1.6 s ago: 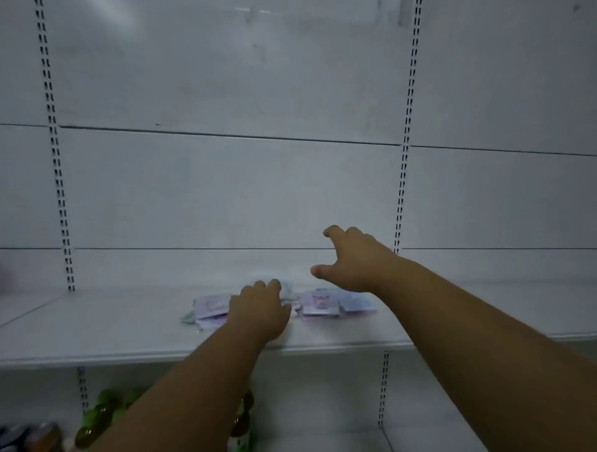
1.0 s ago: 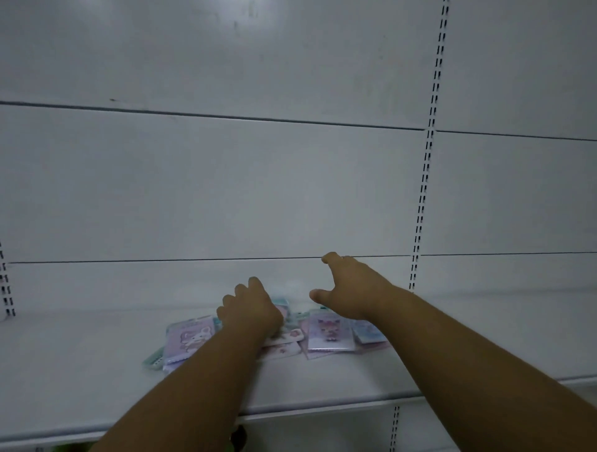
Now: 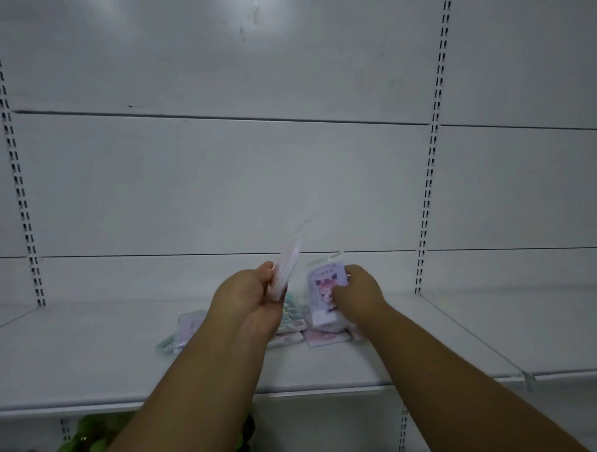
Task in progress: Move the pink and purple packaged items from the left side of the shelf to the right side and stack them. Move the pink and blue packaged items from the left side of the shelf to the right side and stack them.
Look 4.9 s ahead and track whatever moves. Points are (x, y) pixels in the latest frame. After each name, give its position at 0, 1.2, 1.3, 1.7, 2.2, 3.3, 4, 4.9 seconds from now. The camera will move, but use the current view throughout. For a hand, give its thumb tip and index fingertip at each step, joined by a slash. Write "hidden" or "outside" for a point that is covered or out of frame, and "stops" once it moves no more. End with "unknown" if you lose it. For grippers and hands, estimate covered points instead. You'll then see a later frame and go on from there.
pink oval bear notepad packet: (285, 267) (525, 317) (522, 318) (519, 318) stops
purple cartoon notebook packet: (327, 291) outside outside outside outside hidden hidden outside
pink rounded bear notepad packet: hidden (343, 318) (343, 318) (343, 318) (343, 318) (343, 318) (341, 316) (358, 272)
blue cartoon girl notebook packet: (372, 316) (372, 316) (372, 316) (372, 316) (372, 316) (372, 316) (372, 316) (375, 287)
left hand: (275, 270)/(278, 263) (525, 315)/(504, 304) (525, 318)/(498, 314) (593, 255)/(594, 266) (586, 303)/(577, 304) (351, 315)/(332, 313) (344, 321)/(309, 306) (352, 276)/(350, 266)
right hand: (341, 292)/(333, 283) outside outside outside outside (414, 267)/(406, 238) (366, 276)/(363, 260) (385, 285)/(380, 271)

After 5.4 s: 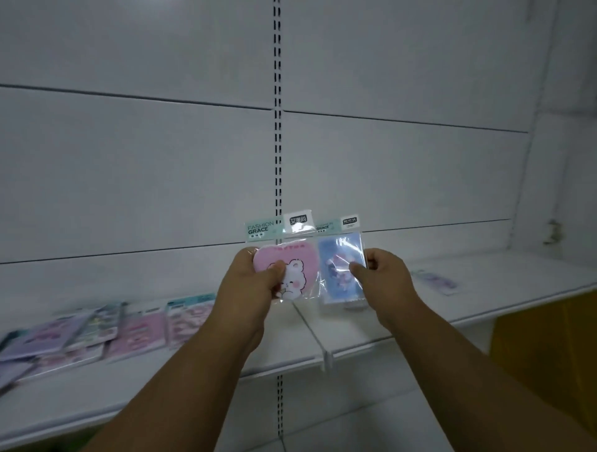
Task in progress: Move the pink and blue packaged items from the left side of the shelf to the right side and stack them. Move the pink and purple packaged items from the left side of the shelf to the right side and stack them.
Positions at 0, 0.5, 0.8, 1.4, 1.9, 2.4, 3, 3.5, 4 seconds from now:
pink rounded bear notepad packet: (285, 265) (350, 276) (353, 294) stops
blue cartoon girl notebook packet: (341, 264) (410, 228) (411, 229) (443, 248) (434, 283) hidden hidden hidden hidden
pink star-pattern packet with teal header: (190, 318) (190, 318) (190, 318) (190, 318) (190, 318) (190, 318) (190, 318) (237, 313) (29, 232)
left hand: (278, 265)/(276, 255) (342, 279)/(344, 275) (345, 292)/(335, 291) (422, 235)/(424, 240) (411, 264)/(399, 262) (326, 270)/(312, 269) (215, 316)/(185, 311) (235, 320)/(201, 300) (30, 255)/(8, 238)
right hand: (353, 265)/(351, 269) (420, 229)/(420, 226) (422, 227)/(419, 223) (452, 244)/(461, 247) (439, 267)/(443, 264) (365, 231)/(358, 208) (223, 263)/(231, 242) (227, 258)/(232, 245) (147, 273)/(157, 264)

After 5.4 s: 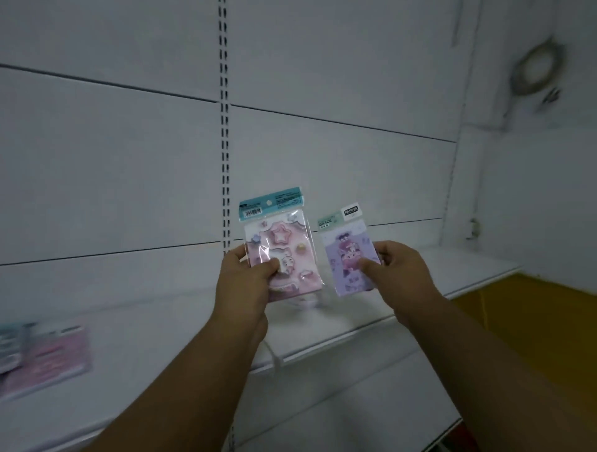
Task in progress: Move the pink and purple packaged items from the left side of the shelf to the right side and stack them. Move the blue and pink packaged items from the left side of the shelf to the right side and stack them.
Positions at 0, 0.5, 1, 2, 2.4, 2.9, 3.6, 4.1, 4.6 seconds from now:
pink star-pattern packet with teal header: (281, 246) (359, 225) (379, 233) (445, 258) (447, 263) stops
purple cartoon notebook packet: (350, 253) (393, 255) (379, 279) stops
blue-grey princess packet with teal header: outside outside outside outside outside outside (9, 341) outside outside
pink cartoon notebook packet: (51, 360) (51, 360) (51, 360) (51, 360) (51, 360) (51, 360) (51, 360) (51, 362) (83, 310)
left hand: (277, 264)/(265, 245) (353, 235)/(340, 225) (371, 241)/(359, 233) (427, 262)/(419, 257) (367, 272)/(350, 265) (187, 341)/(162, 331) (14, 356)/outside outside outside
right hand: (355, 261)/(356, 257) (408, 256)/(405, 254) (395, 252)/(402, 258) (422, 239)/(422, 234) (389, 239)/(381, 221) (243, 281)/(234, 246) (25, 303)/(52, 273) (23, 352)/(64, 333) (92, 310)/(102, 293)

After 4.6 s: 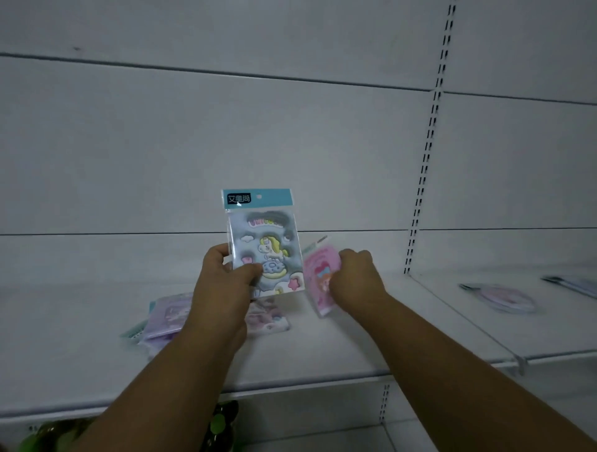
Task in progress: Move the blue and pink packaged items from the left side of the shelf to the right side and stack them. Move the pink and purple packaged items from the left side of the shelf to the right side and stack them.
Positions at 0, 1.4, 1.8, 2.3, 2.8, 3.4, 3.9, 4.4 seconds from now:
blue-grey princess packet with teal header: (264, 244) outside outside outside hidden hidden hidden hidden
pink cartoon notebook packet: (321, 276) outside stops
lilac cartoon notebook packet: (170, 315) (170, 315) (170, 315) (170, 315) (170, 315) (170, 315) (186, 308) (202, 302)
pink embossed-pattern packet with teal header: (267, 317) (267, 317) (267, 317) (267, 317) (267, 317) (267, 317) (267, 317) (247, 309)
left hand: (258, 266)/(247, 248) outside outside outside outside/(584, 255) (433, 333)/(399, 315) (266, 298)/(242, 290) (208, 316)/(173, 296)
right hand: (337, 277)/(338, 265) outside outside outside outside (551, 285)/(518, 237) (337, 272)/(333, 240) (248, 305)/(262, 282)

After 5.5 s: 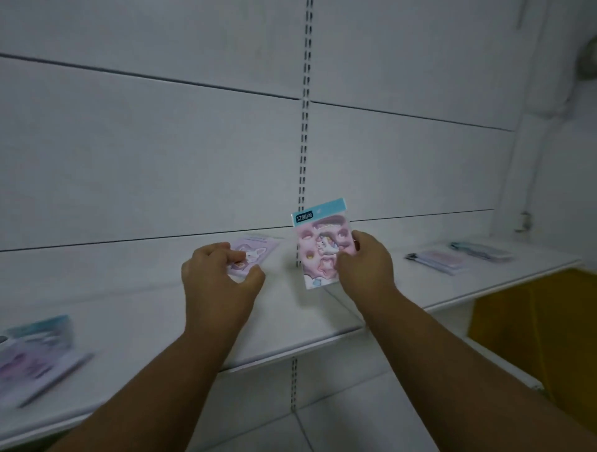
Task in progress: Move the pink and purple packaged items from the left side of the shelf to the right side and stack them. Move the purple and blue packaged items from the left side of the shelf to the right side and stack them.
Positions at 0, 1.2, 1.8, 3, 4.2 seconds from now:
lilac cartoon notebook packet: (250, 254) (466, 251) (457, 259) stops
pink embossed-pattern packet with teal header: (326, 244) (472, 227) (483, 238) hidden hidden
purple cartoon notebook packet: (37, 371) (37, 371) (37, 371) (37, 371) (42, 356)
left hand: (255, 269)/(244, 256) (471, 258)/(438, 253) (485, 235)/(474, 236) (402, 299)/(380, 290) (52, 355)/outside
right hand: (345, 250)/(339, 250) (494, 226)/(491, 224) (508, 235)/(504, 234) (456, 245)/(436, 214) (75, 303)/(94, 278)

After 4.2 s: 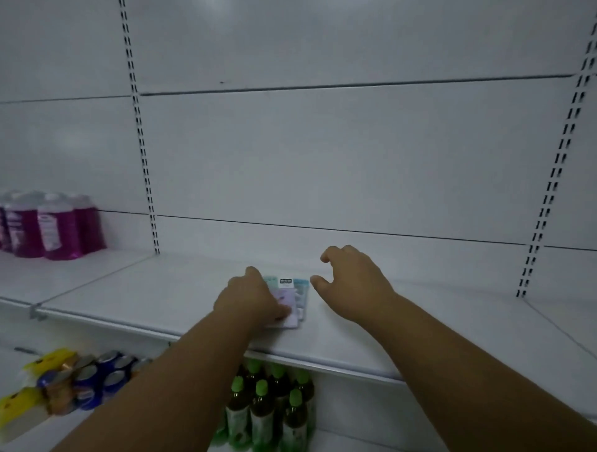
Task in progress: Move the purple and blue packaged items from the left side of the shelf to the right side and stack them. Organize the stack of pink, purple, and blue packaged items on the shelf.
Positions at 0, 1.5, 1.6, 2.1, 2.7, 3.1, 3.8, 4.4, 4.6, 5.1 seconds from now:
purple cartoon notebook packet: (283, 306) outside outside outside outside outside stops
blue-grey princess packet with teal header: (300, 294) outside outside outside outside outside outside stops
left hand: (290, 308)/(254, 284) outside outside outside outside outside outside outside outside outside
right hand: (312, 275)/(323, 258) outside outside outside outside outside outside outside outside outside

